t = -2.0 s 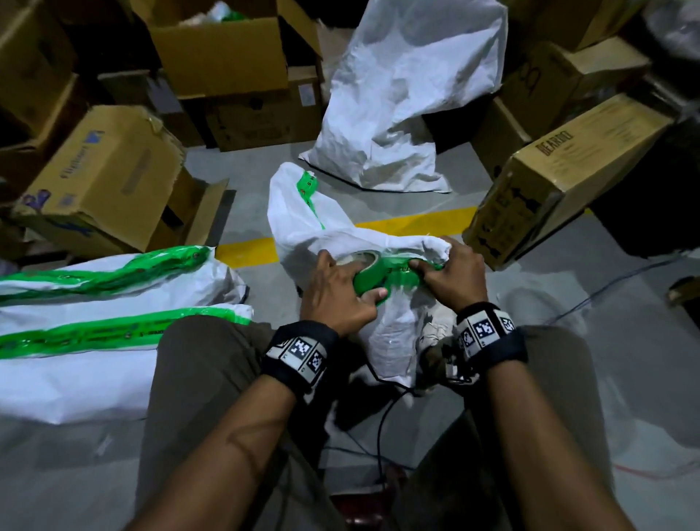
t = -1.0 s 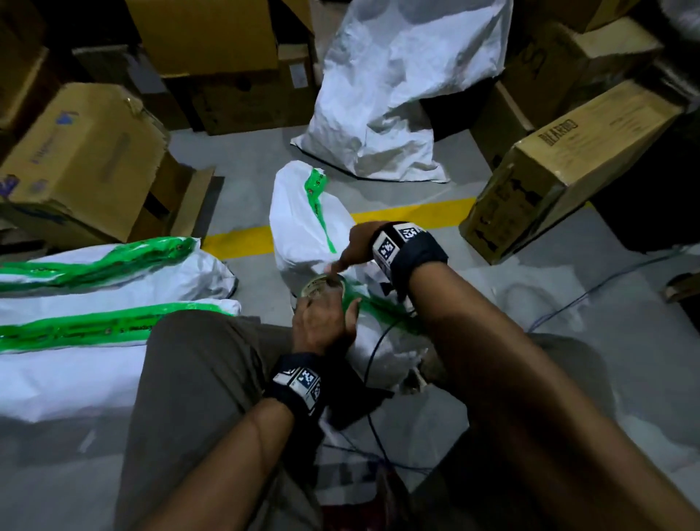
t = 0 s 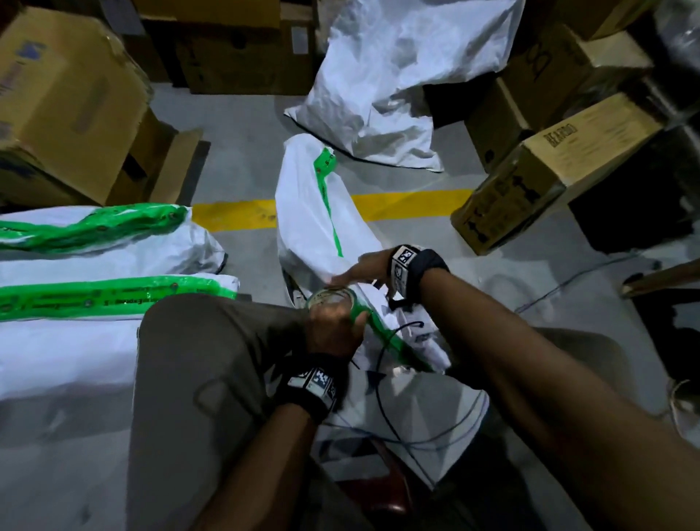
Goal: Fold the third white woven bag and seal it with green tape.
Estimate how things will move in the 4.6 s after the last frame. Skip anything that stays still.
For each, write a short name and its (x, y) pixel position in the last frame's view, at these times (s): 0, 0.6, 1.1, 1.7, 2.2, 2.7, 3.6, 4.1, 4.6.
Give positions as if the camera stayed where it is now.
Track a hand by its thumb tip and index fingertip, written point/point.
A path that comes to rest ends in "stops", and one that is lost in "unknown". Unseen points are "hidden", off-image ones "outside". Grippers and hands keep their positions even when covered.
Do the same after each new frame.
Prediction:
white woven bag with folded, taped edge: (334, 250) (328, 255) (327, 252) (334, 258) (335, 253) (352, 261) (397, 277) (403, 273) (418, 274)
roll of green tape: (331, 303) (319, 313) (312, 330) (317, 334) (319, 322) (356, 305) (362, 231) (359, 222) (386, 218)
left hand: (366, 313)/(347, 319) (354, 334)/(337, 340) (319, 335)/(314, 327) (314, 333)/(317, 336) (328, 330)/(325, 323) (377, 320)/(360, 314) (377, 254)/(364, 233) (380, 226)/(363, 200) (391, 228)/(400, 218)
right hand: (330, 275)/(355, 276) (325, 301)/(331, 304) (307, 313)/(311, 309) (312, 303)/(329, 318) (329, 341)/(337, 297) (397, 317)/(389, 281) (438, 302)/(430, 283) (450, 303)/(441, 287) (451, 324)/(458, 277)

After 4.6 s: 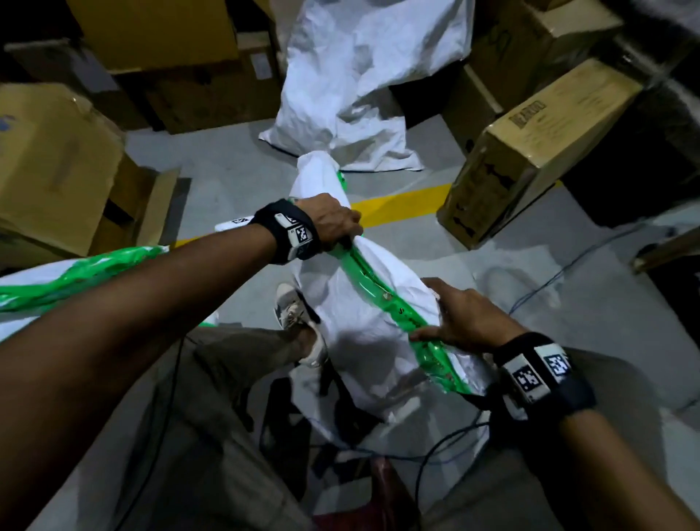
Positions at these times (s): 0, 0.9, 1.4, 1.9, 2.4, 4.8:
white woven bag with folded, taped edge: (372, 287) (386, 268) (343, 292) (295, 282) (296, 273) (318, 312)
roll of green tape: (337, 232) (365, 283) (369, 269) (300, 301) (299, 297) (358, 336)
left hand: (342, 242)/(353, 230) (367, 239)/(365, 248) (315, 259)/(321, 260) (265, 243)/(246, 268) (275, 262)/(284, 278) (296, 318)/(321, 339)
right hand: (409, 336)/(417, 283) (384, 268)/(383, 255) (357, 271)/(372, 255) (300, 312)/(302, 278) (304, 309)/(304, 273) (364, 321)/(335, 299)

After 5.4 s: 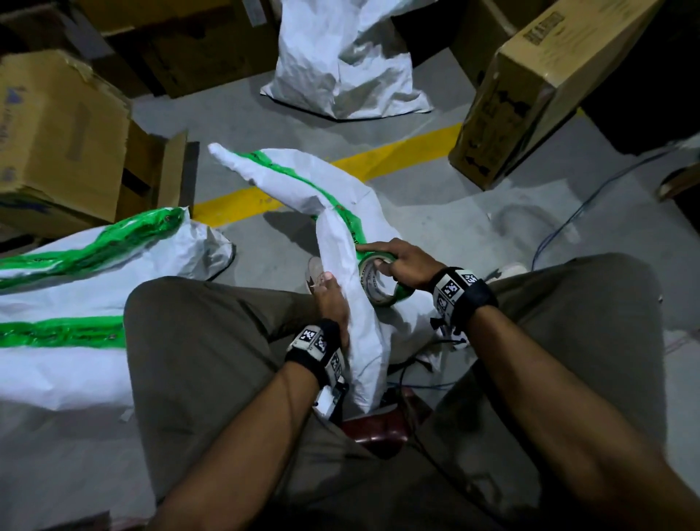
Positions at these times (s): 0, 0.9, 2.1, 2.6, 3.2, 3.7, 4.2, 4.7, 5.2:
white woven bag with folded, taped edge: (346, 250) (360, 236) (370, 228) (381, 237) (377, 251) (385, 249) (383, 205) (391, 227) (394, 221)
roll of green tape: (383, 277) (381, 258) (392, 306) (407, 331) (393, 334) (403, 340) (421, 299) (394, 353) (391, 344)
left hand: (330, 274)/(336, 282) (351, 221)/(334, 226) (374, 224)/(359, 232) (403, 272)/(392, 270) (351, 253)/(351, 273) (405, 295)/(373, 287) (393, 225)/(378, 226) (414, 241)/(398, 252) (408, 253)/(384, 258)
right hand: (380, 268)/(353, 249) (387, 275)/(383, 234) (390, 300)/(388, 247) (405, 329)/(395, 271) (406, 342)/(394, 291) (401, 340)/(397, 308) (436, 310)/(421, 264) (401, 348)/(391, 287) (392, 328)/(387, 294)

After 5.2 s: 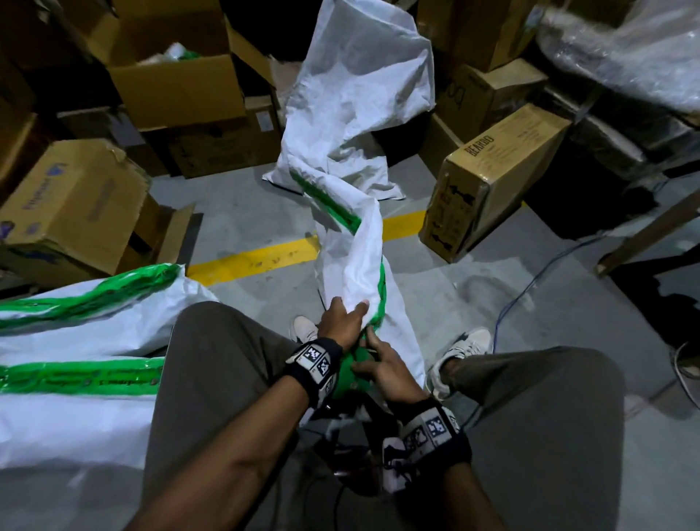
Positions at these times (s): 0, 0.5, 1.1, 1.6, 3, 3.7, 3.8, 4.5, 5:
white woven bag with folded, taped edge: (359, 274) (365, 270) (371, 253) (376, 262) (377, 271) (376, 271) (379, 271) (375, 259) (386, 250)
roll of green tape: (352, 378) (378, 387) (390, 359) (373, 326) (383, 357) (381, 356) (384, 355) (365, 301) (384, 285)
left hand: (369, 299)/(352, 306) (362, 329)/(380, 337) (393, 363)/(379, 335) (371, 297)/(366, 305) (376, 332)/(374, 338) (375, 326)/(372, 337) (379, 324)/(373, 336) (364, 273)/(355, 284) (374, 264)/(373, 280)
right hand: (353, 363)/(351, 333) (364, 320)/(385, 345) (399, 307)/(415, 312) (415, 347)/(434, 328) (428, 351)/(436, 320) (410, 342)/(418, 334) (419, 343)/(423, 335) (398, 354)/(416, 354) (414, 350)/(429, 328)

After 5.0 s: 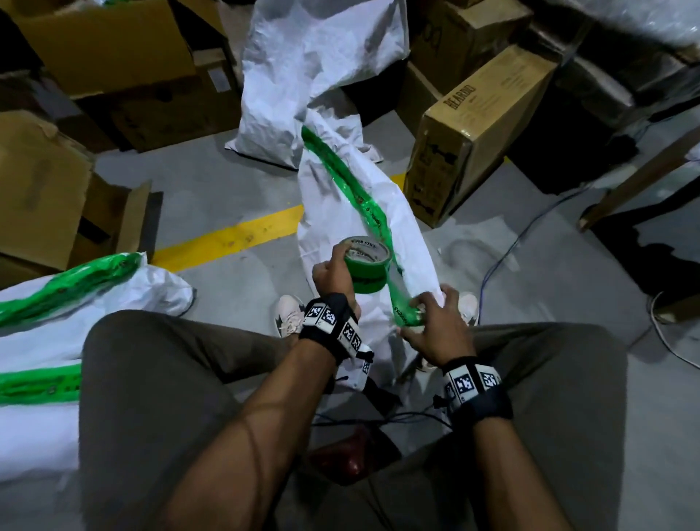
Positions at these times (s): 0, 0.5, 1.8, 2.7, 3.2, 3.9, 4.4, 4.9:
white woven bag with folded, taped edge: (363, 224) (357, 224) (341, 248) (411, 306) (452, 298) (390, 305) (392, 309) (368, 305)
roll of green tape: (364, 264) (364, 270) (335, 294) (357, 278) (389, 242) (323, 325) (314, 331) (323, 327)
left hand: (351, 242)/(351, 258) (350, 245)/(342, 268) (356, 336)/(323, 283) (341, 324)/(353, 258) (353, 272)/(398, 233) (275, 327)/(265, 323) (298, 308)/(294, 318) (256, 293)/(253, 302)
right hand: (400, 331)/(414, 306) (400, 316)/(414, 298) (374, 308)/(377, 314) (468, 262)/(477, 261) (458, 306)/(464, 340) (329, 351)/(315, 298) (306, 354)/(309, 318) (311, 331)/(298, 298)

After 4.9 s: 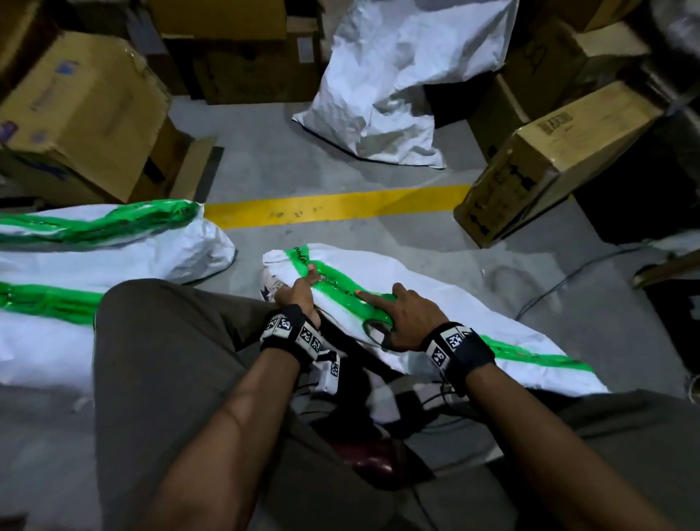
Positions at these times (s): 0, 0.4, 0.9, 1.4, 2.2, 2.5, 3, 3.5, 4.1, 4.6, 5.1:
white woven bag with folded, taped edge: (421, 312) (401, 322) (385, 318) (361, 306) (358, 294) (388, 278) (343, 273) (334, 270) (335, 277) (325, 266) (325, 273)
roll of green tape: (380, 323) (345, 333) (352, 323) (371, 344) (359, 312) (398, 260) (337, 257) (328, 269) (327, 328) (322, 299) (333, 360)
left hand: (315, 272)/(306, 280) (343, 292)/(335, 297) (310, 288)/(296, 297) (312, 271)/(308, 278) (344, 287)/(338, 290) (391, 226)/(379, 223) (322, 239)/(317, 247) (302, 246)/(283, 248) (314, 262)/(302, 268) (307, 279)/(293, 286) (318, 275)/(327, 282)
right hand: (368, 325)/(360, 288) (346, 330)/(337, 298) (360, 333)/(348, 299) (362, 337)/(340, 309) (356, 331)/(357, 287) (398, 285)/(407, 236) (325, 283)/(355, 238) (324, 271)/(323, 244) (317, 317)/(311, 292) (324, 317)/(328, 273) (327, 350)/(321, 302)

